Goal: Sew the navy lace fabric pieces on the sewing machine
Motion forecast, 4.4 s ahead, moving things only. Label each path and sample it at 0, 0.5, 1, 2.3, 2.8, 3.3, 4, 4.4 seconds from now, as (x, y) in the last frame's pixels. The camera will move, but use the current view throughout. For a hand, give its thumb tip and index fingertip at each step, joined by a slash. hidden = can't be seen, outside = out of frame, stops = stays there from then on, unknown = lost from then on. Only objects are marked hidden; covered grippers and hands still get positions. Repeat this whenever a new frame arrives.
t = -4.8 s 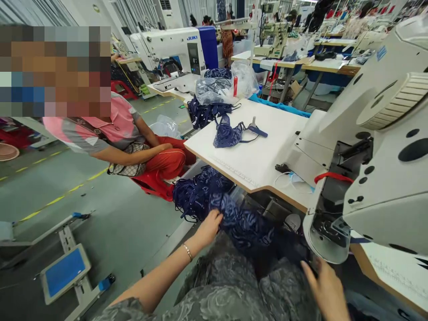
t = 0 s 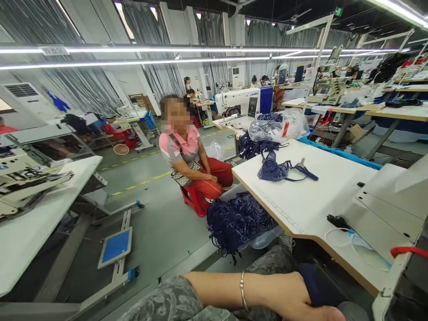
navy lace bra piece: (321, 287) outside outside outside outside outside outside outside

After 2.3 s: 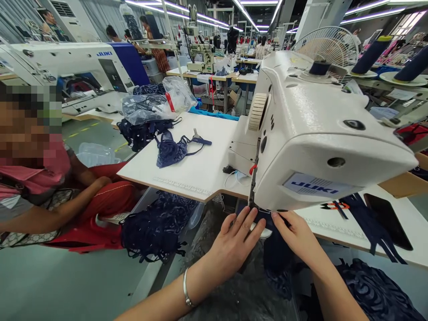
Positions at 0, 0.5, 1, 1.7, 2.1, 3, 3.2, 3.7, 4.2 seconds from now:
navy lace bra piece: (277, 253) (276, 254) (275, 254) (274, 256) (273, 256) (281, 265) (263, 245) (275, 262) (275, 259)
left hand: (251, 238)/(264, 222) (251, 239)/(264, 223) (251, 239)/(264, 223) (251, 238)/(262, 222) (252, 238)/(260, 223) (213, 213)/(219, 213) (211, 205)/(217, 198) (253, 242)/(266, 229) (250, 235)/(261, 222)
right hand: (273, 213)/(272, 222) (273, 213)/(272, 224) (272, 214)/(273, 224) (272, 214)/(275, 227) (272, 214)/(273, 226) (288, 242)/(286, 242) (268, 223)/(265, 226) (275, 212)/(274, 216) (274, 208)/(274, 213)

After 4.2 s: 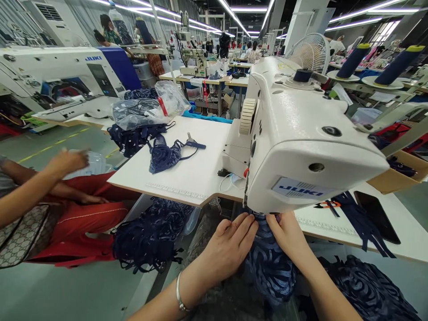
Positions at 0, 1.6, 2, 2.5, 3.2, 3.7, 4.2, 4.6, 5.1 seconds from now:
navy lace bra piece: (270, 262) (267, 244) (267, 256) (275, 248) (268, 257) (269, 249) (266, 249) (269, 249) (275, 242)
navy strap: hidden hidden (289, 212) (306, 198) (272, 222) (263, 222) (259, 220) hidden hidden
left hand: (245, 239)/(256, 225) (252, 247)/(258, 229) (249, 251)/(254, 244) (258, 239)/(265, 227) (252, 248)/(261, 240) (254, 249)/(264, 240) (253, 250)/(265, 239) (254, 246)/(267, 236) (272, 250)/(269, 226)
right hand: (269, 210)/(268, 215) (276, 219)/(275, 220) (297, 218)/(294, 223) (294, 208)/(298, 213) (277, 210)/(278, 214) (268, 213)/(268, 212) (267, 213)/(268, 211) (267, 214)/(268, 212) (267, 205)/(263, 201)

